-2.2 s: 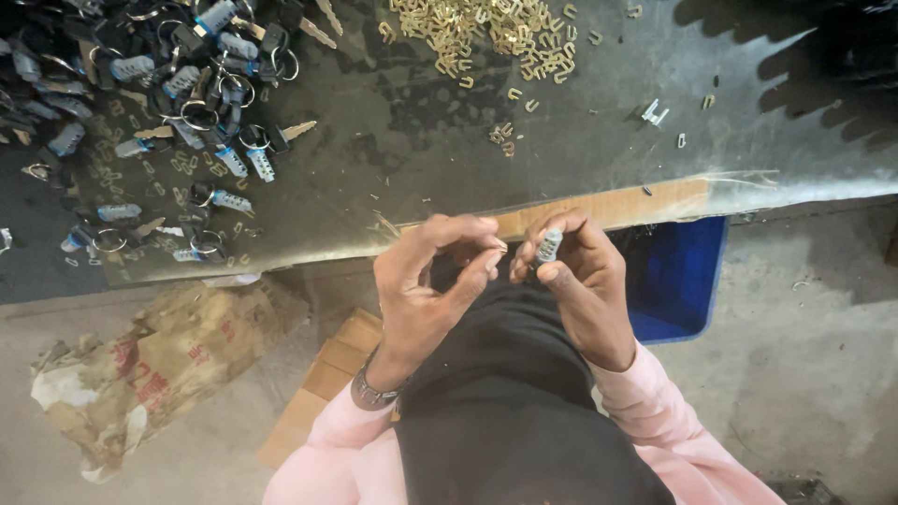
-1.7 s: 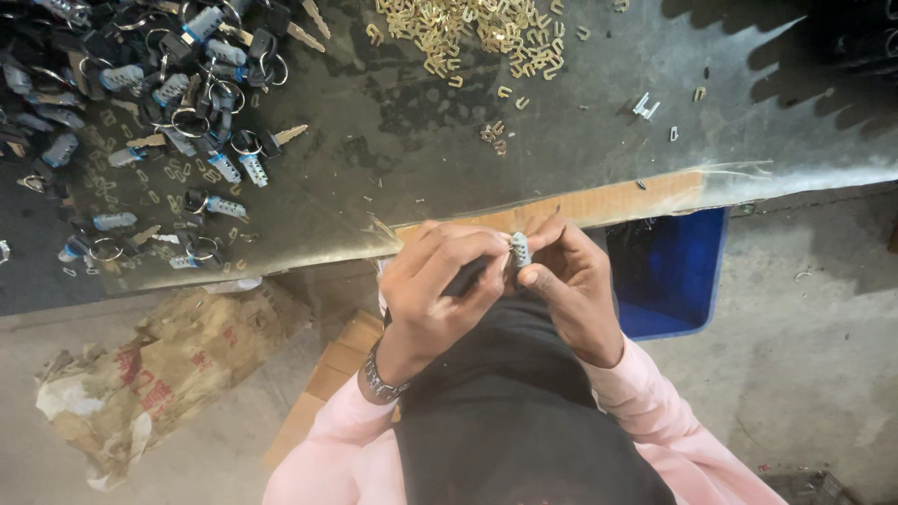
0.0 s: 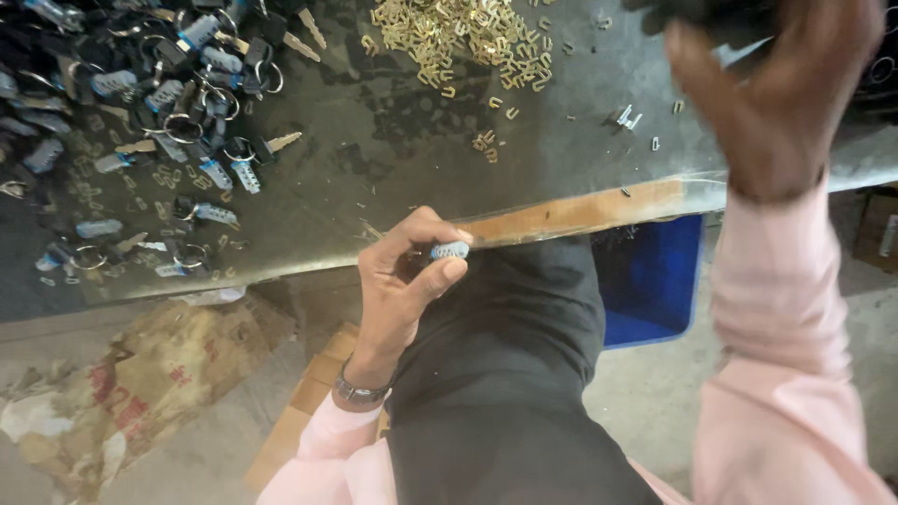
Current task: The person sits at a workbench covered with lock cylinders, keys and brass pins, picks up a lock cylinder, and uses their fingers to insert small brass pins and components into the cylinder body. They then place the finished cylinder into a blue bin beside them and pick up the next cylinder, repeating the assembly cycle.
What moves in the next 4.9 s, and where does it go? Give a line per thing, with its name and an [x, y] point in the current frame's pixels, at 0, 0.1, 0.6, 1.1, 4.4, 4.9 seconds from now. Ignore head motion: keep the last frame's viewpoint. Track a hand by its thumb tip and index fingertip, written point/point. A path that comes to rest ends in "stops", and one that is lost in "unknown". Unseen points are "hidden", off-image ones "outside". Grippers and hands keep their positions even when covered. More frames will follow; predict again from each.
silver lock cylinder with keys: [449, 251] [457, 254] [473, 265] [517, 274] hidden hidden
black tubular lock housing: [730, 21] [664, 115] [586, 265] [562, 275] hidden [618, 232]
left hand: [464, 265]/[461, 247] [473, 264]/[473, 242] [454, 275]/[475, 253] [499, 278]/[494, 270] [735, 221]/[744, 180] unknown
right hand: [671, 66]/[716, 34] [654, 142]/[707, 107] [582, 303]/[594, 238] [569, 274]/[562, 263] [641, 194]/[665, 167] [575, 240]/[591, 207]

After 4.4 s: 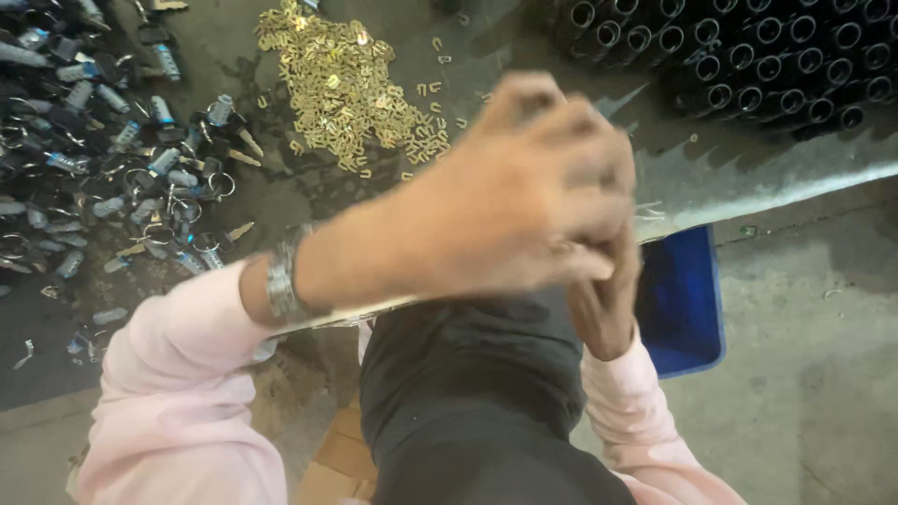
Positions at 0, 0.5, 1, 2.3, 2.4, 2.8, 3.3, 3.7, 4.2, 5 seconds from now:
black tubular lock housing: hidden [551, 273] [536, 271] [478, 281] [472, 281] [444, 252] [436, 235] stops
silver lock cylinder with keys: hidden hidden hidden hidden hidden hidden hidden [237, 211] [475, 328] [466, 324]
right hand: [556, 239]/[572, 212] [522, 283]/[533, 251] [511, 289]/[539, 254] [468, 288]/[498, 268] [468, 286]/[495, 267] [468, 281]/[496, 239] [487, 265]/[506, 241] [455, 323]/[453, 287] [464, 338]/[452, 324] [470, 336]/[455, 332]

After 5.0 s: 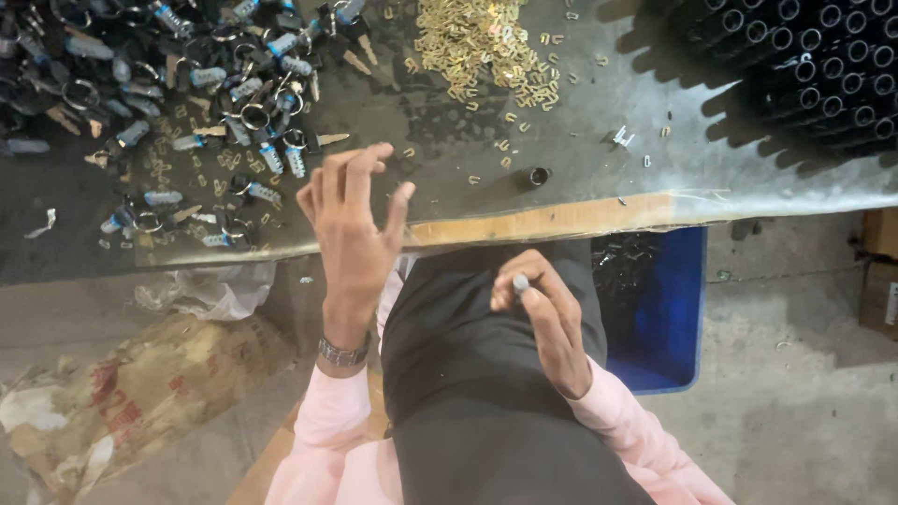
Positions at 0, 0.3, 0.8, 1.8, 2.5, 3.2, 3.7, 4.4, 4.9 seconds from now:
black tubular lock housing: [536, 177] [536, 177] [536, 177] [536, 177] [536, 177] [536, 177] [537, 186] [558, 258] [552, 268]
silver lock cylinder with keys: [521, 285] [494, 285] [491, 287] [472, 256] [497, 270] [462, 251] [451, 222] [489, 267] [511, 272]
left hand: [412, 190]/[392, 149] [461, 217]/[421, 152] [448, 263]/[417, 219] [429, 260]/[425, 246] [485, 261]/[480, 247] [466, 259]/[461, 247] [439, 237]/[460, 217] [474, 272]/[483, 267] [497, 277]/[493, 271]
right hand: [526, 295]/[505, 292] [488, 300]/[485, 281] [493, 305]/[491, 285] [486, 262]/[464, 260] [500, 284]/[507, 270] [532, 234]/[566, 200] [509, 206]/[516, 168] [585, 271]/[553, 256] [574, 260]/[568, 259]

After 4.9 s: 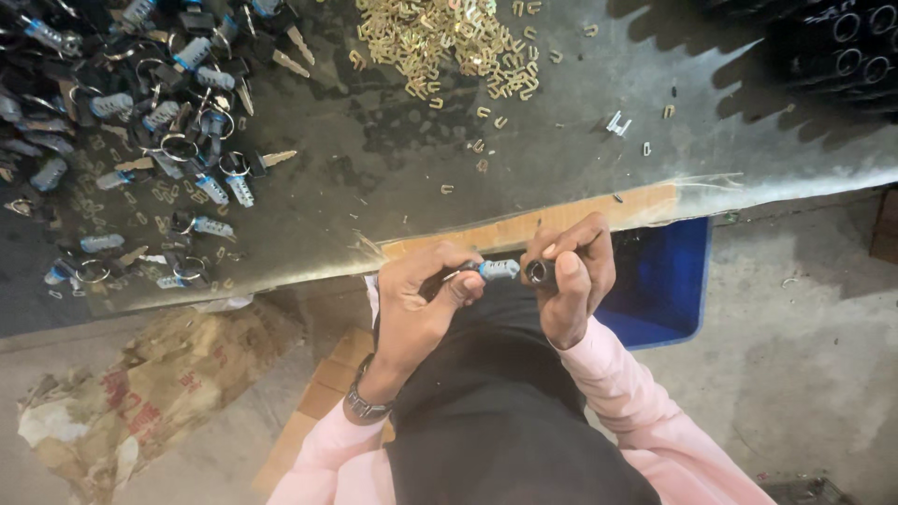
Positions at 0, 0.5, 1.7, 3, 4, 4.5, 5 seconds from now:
black tubular lock housing: [542, 271] [533, 303] hidden hidden hidden hidden hidden
silver lock cylinder with keys: [240, 189] [240, 189] [585, 255] [527, 264] [520, 270] [467, 280] [451, 228]
left hand: [483, 278]/[479, 269] [506, 313]/[515, 301] [468, 269]/[441, 200] [487, 260]/[483, 244] [506, 273]/[500, 242] [483, 286]/[472, 264] [434, 256]/[454, 216]
right hand: [567, 253]/[561, 247] [541, 262]/[543, 283] [529, 272]/[506, 272] [535, 281]/[517, 263] [521, 286]/[520, 278] unknown

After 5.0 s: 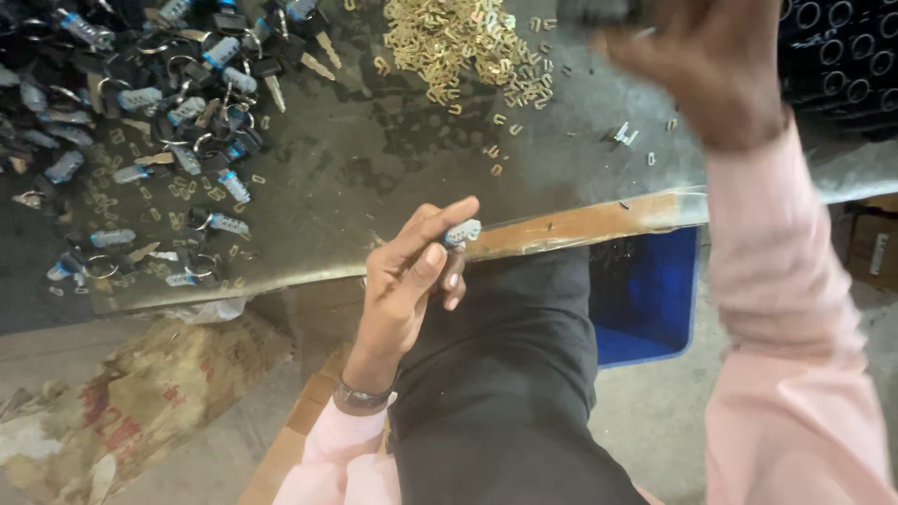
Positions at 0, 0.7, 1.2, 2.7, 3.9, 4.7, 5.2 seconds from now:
silver lock cylinder with keys: [462, 233] [504, 279] [523, 283] hidden hidden hidden hidden
black tubular lock housing: [603, 11] [576, 277] [551, 292] hidden hidden hidden hidden
silver lock cylinder with keys: hidden hidden hidden [315, 161] [549, 265] [533, 252] [535, 252]
left hand: [446, 259]/[465, 221] [486, 284]/[493, 283] [509, 288]/[498, 274] [327, 162]/[317, 142] [467, 255]/[464, 241] [484, 249]/[483, 229] [500, 256]/[497, 245]
right hand: [588, 13]/outside [616, 265]/[583, 259] [579, 263]/[556, 278] [510, 306]/[506, 279] [542, 278]/[526, 251] [526, 272]/[537, 257] [539, 261]/[525, 248]

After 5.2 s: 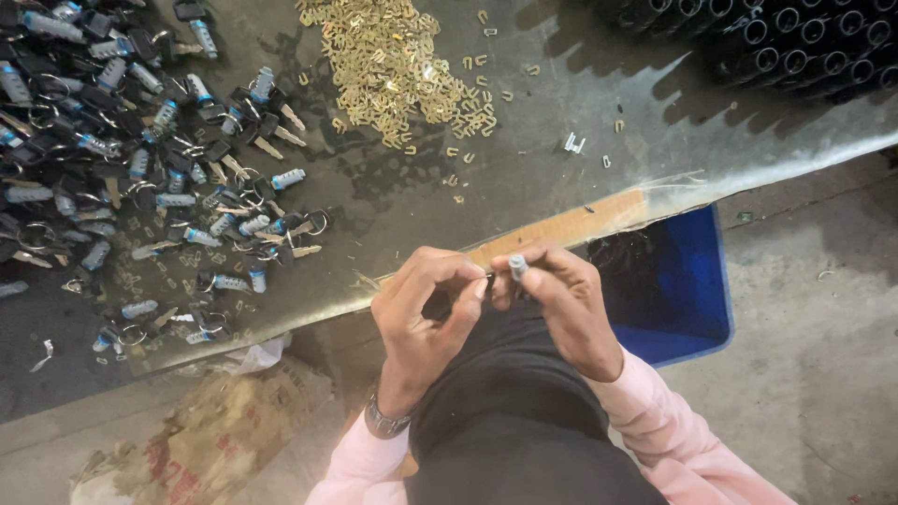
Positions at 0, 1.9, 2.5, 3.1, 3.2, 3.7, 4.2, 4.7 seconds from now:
silver lock cylinder with keys: [518, 267] [454, 271] [452, 269] [484, 283] [488, 281] [518, 291] [549, 331] hidden
black tubular lock housing: outside outside [559, 51] [556, 262] [543, 272] [547, 288] [579, 326] hidden
silver lock cylinder with keys: hidden hidden hidden hidden hidden [274, 230] [274, 230] [338, 225]
left hand: [476, 276]/[469, 268] [468, 283]/[461, 262] [439, 277]/[459, 242] [470, 290]/[478, 287] [475, 290]/[481, 285] [497, 299]/[490, 288] [464, 324]/[454, 288] [351, 238]/[334, 231]
right hand: [522, 274]/[508, 264] outside [556, 77]/[551, 44] [583, 246]/[569, 239] [570, 248]/[563, 247] [557, 261]/[559, 269] [598, 288]/[598, 300] [565, 306]/[539, 298]

